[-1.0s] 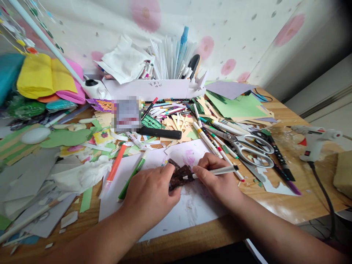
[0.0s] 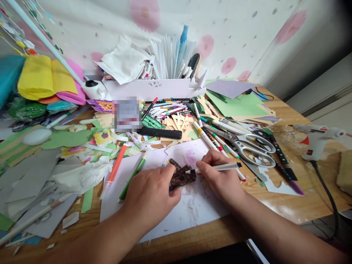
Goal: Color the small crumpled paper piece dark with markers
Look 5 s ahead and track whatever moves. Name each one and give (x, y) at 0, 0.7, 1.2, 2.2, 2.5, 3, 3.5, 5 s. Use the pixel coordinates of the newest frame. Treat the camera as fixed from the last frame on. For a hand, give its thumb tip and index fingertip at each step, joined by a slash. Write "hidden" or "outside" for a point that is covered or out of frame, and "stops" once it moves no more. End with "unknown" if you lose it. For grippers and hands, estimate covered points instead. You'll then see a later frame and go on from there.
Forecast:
white marker with black ends: (218, 168) (216, 171) (217, 169) (209, 174) (208, 174) (236, 152) (259, 186) (242, 183)
small white marker cap: hidden hidden hidden hidden hidden (141, 163) (162, 192) (207, 173)
left hand: (172, 185)/(171, 179) (173, 184)/(171, 179) (172, 185)/(170, 179) (172, 185)/(171, 179) (172, 186)/(171, 180) (155, 162)/(155, 158) (173, 194)/(162, 193) (164, 160)/(171, 161)
right hand: (195, 162)/(204, 171) (193, 167)/(204, 176) (195, 163)/(205, 172) (188, 168)/(198, 176) (189, 167)/(199, 175) (220, 145)/(219, 140) (262, 180)/(259, 181) (246, 180)/(243, 185)

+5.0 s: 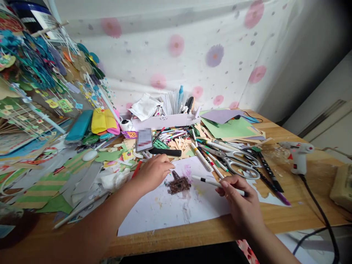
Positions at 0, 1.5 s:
dark crumpled paper piece: (179, 184) (166, 187)
white marker with black ends: (221, 186) (184, 203)
small white marker cap: (196, 178) (168, 181)
left hand: (168, 169)/(173, 171) (161, 179)/(166, 175)
right hand: (222, 182)/(223, 188) (187, 216)/(179, 211)

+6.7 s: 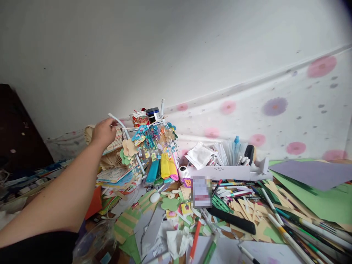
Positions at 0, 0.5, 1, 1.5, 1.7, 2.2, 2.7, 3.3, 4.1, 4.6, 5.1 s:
white marker with black ends: hidden hidden hidden (253, 248) (258, 243) (269, 223) stops
green marker: (211, 249) (211, 249) (211, 249) (211, 249) (211, 249) (211, 249) (211, 249) (209, 256) outside outside outside
left hand: (119, 123)/(117, 120) (156, 171)/(152, 170) (193, 198)/(188, 196) (184, 194)/(191, 203) (183, 193)/(197, 198) (206, 221)/(200, 223) (207, 223)/(194, 229) (212, 245)/(208, 239) outside unknown

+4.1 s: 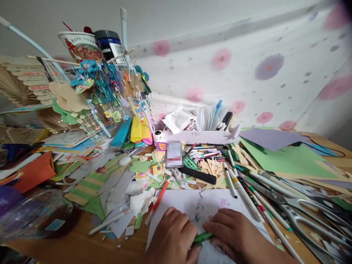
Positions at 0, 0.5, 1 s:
green marker: (201, 238) (210, 233) (220, 227)

